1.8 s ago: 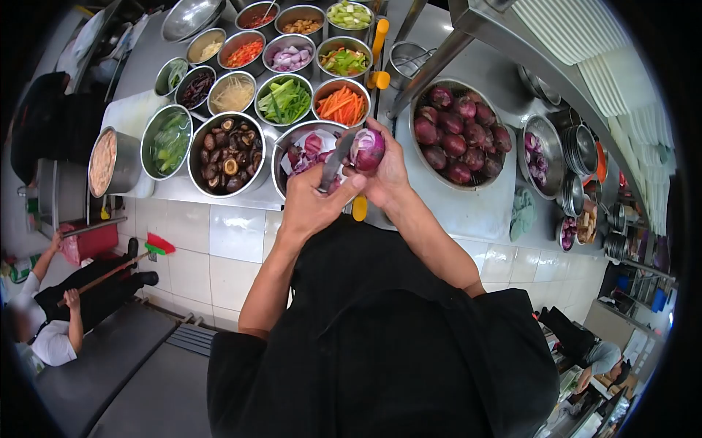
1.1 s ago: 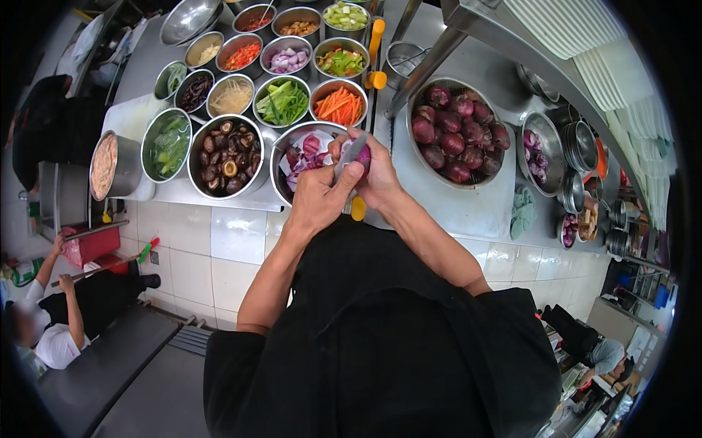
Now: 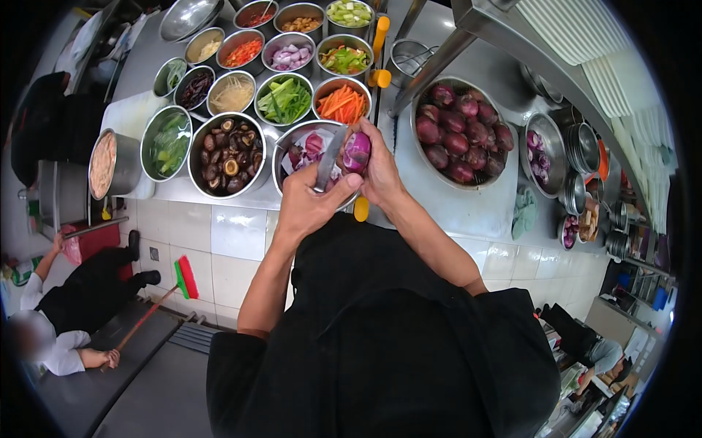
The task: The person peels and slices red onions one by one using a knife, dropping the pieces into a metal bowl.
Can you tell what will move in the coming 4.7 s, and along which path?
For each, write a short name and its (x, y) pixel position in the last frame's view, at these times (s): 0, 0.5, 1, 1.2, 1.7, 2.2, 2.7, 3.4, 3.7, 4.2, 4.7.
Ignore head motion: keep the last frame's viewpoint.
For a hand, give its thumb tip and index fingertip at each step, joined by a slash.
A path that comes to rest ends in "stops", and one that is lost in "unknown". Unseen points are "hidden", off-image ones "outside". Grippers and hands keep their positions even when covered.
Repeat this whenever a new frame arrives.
small paring knife: (330, 160) (340, 149) (359, 173) (312, 162) (342, 164) (348, 157) (346, 149) (306, 159) (327, 165) (348, 161) (346, 148)
small red onion: (355, 152) (350, 158) (357, 147) (364, 145) (363, 154) (359, 158) (359, 149) (367, 144) (366, 147) (363, 153) (359, 148)
left hand: (358, 180)/(344, 178) (345, 158)/(340, 185) (364, 185)/(349, 198) (324, 177)/(304, 191) (363, 178)/(350, 177) (364, 168)/(353, 182) (358, 161)/(348, 175) (319, 178)/(296, 188) (353, 178)/(340, 178) (370, 173)/(356, 173) (357, 157)/(352, 177)
right hand: (368, 116)/(349, 134) (358, 125)/(339, 138) (375, 114)/(359, 132) (377, 116)/(360, 131) (365, 120)/(350, 139) (358, 128)/(345, 146) (380, 117)/(354, 137) (381, 116)/(364, 131) (368, 119)/(354, 138) (368, 123)/(347, 139) (381, 120)/(358, 139)

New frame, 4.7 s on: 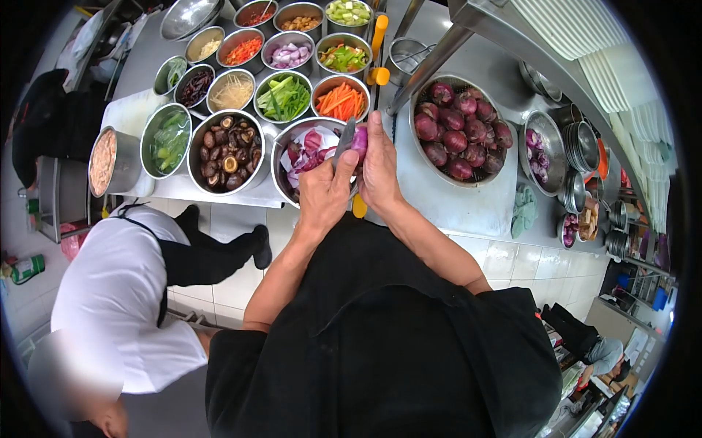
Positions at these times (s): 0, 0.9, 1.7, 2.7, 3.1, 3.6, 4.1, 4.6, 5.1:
small paring knife: (344, 143) (310, 154) (352, 157) (308, 154) (347, 158) (354, 145) (364, 159) (301, 158) (340, 156)
small red onion: (356, 143) (367, 147) (358, 154) (371, 143) (365, 150) (362, 152) (367, 142) (485, 147) (544, 169)
left hand: (355, 152)/(350, 172) (339, 171)/(324, 173) (367, 168)/(347, 179) (324, 173)/(304, 179) (369, 175)/(357, 178) (359, 159)/(351, 187) (365, 172)/(356, 183) (329, 169)/(304, 169) (361, 166)/(345, 174)
right hand: (378, 115)/(356, 134) (371, 115)/(356, 136) (356, 126)/(345, 145) (388, 113)/(361, 131) (370, 119)/(346, 133) (372, 115)/(349, 132) (397, 113)/(367, 134) (500, 141)/(494, 136) (558, 158)/(554, 160)

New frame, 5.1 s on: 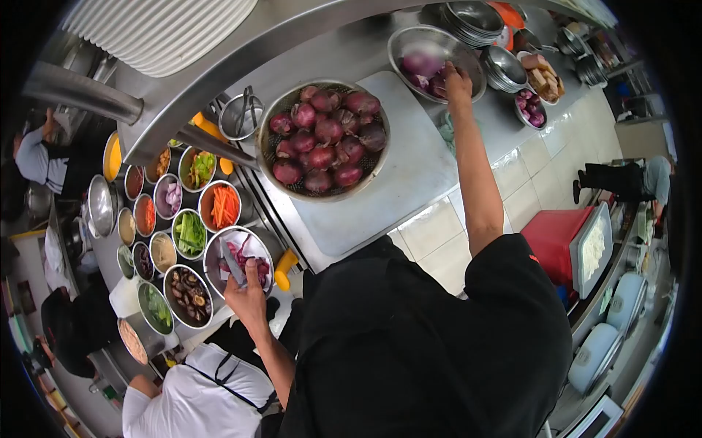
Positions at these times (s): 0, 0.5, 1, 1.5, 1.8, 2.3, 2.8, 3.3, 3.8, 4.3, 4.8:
small paring knife: (233, 265) (238, 272) (227, 264) (237, 254) (224, 261) (222, 277) (227, 279) (232, 273) (198, 275) (210, 272) (233, 283)
large red onion: (363, 103) (361, 103) (375, 98) (265, 228) (253, 251) (239, 262) (236, 260) (232, 271) (228, 258) (234, 252) (224, 229)
left hand: (250, 261)/(251, 270) (256, 266)/(254, 272) (247, 259)/(250, 265) (267, 265)/(249, 271) (258, 279)/(233, 276) (243, 284)/(236, 281) (241, 282)/(242, 281) (238, 282)/(245, 279) (202, 282)/(223, 282) (215, 277)/(229, 274) (243, 287)/(241, 289)
right hand: (443, 61)/(446, 65) (374, 115)/(361, 89) (379, 78)/(351, 91) (242, 209)/(229, 229) (230, 240)/(218, 250) (216, 260)/(210, 265) (215, 260)/(214, 268) (204, 271)/(199, 278) (207, 279)/(216, 258) (204, 270)/(224, 252) (199, 219)/(209, 227)

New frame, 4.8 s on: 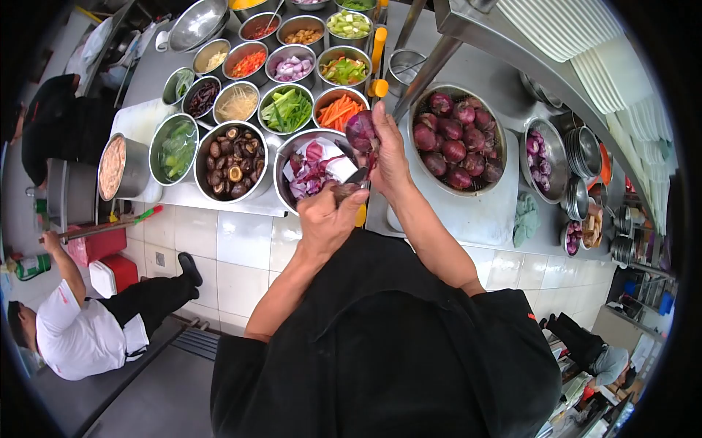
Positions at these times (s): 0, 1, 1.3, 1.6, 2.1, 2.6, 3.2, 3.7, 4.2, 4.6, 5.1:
small paring knife: (352, 181) (325, 164) (332, 160) (337, 157) (339, 164) (343, 170) (341, 170) (322, 144) (323, 156) (315, 167) (304, 164)
large red onion: (364, 131) (363, 158) (358, 165) (359, 163) (350, 165) (354, 158) (348, 155) (348, 154) (367, 142) (365, 149) (368, 153)
left hand: (366, 191)/(348, 192) (355, 186)/(323, 183) (369, 195)/(329, 175) (368, 191)/(327, 179) (365, 192)/(326, 177) (364, 185)/(335, 179) (354, 179)/(333, 187) (325, 158)/(321, 182) (331, 170)/(315, 193) (314, 171)/(294, 192) (318, 175)/(291, 184)
right hand: (385, 103)/(366, 118) (378, 130)/(350, 133) (372, 140)/(346, 137) (374, 141)/(350, 140) (355, 138)/(335, 148) (363, 133)/(341, 140) (357, 132)/(333, 137) (348, 148)/(351, 138) (371, 125)/(367, 129) (377, 128)/(364, 136) (375, 129)/(356, 136)

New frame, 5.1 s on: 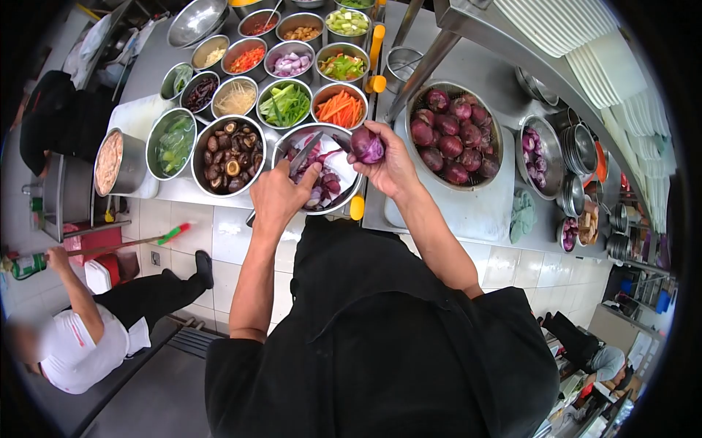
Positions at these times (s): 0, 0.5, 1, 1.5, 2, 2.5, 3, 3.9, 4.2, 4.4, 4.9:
small paring knife: (303, 157) (331, 158) (343, 159) (346, 163) (344, 160) (340, 160) (307, 160) (342, 157) (343, 156) (344, 153) (342, 143)
large red onion: (367, 146) (367, 143) (364, 152) (355, 163) (351, 168) (350, 159) (365, 145) (360, 153) (358, 153) (358, 152) (355, 143)
left hand: (317, 168)/(289, 177) (349, 170)/(325, 178) (363, 177)/(330, 174) (360, 178)/(331, 182) (346, 169)/(334, 189) (347, 171)/(336, 188) (314, 168)/(298, 189) (366, 179)/(339, 172) (367, 173)/(339, 168) (361, 167)/(338, 171) (354, 152)/(340, 171)
right hand: (374, 122)/(355, 129) (372, 118)/(355, 136) (367, 122)/(353, 132) (351, 136)/(346, 148) (352, 139)/(331, 159) (359, 128)/(345, 142) (382, 115)/(354, 136) (363, 120)/(343, 143) (359, 123)/(341, 144) (361, 122)/(341, 141) (366, 115)/(349, 129)

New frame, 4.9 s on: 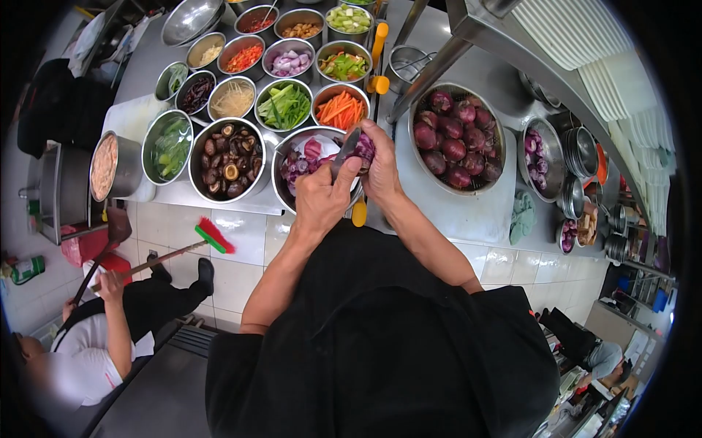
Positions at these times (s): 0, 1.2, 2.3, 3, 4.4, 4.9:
small paring knife: (346, 151) (335, 162) (323, 160) (333, 161) (340, 158) (342, 159)
left hand: (359, 162)/(343, 179) (357, 183)/(339, 178) (329, 176)/(312, 188) (359, 181)/(332, 178) (347, 170)/(338, 181) (350, 172)/(335, 181)
right hand: (370, 122)/(353, 136) (367, 123)/(345, 138) (378, 119)/(356, 137) (362, 124)/(342, 141) (359, 125)/(343, 146) (354, 127)/(341, 147)

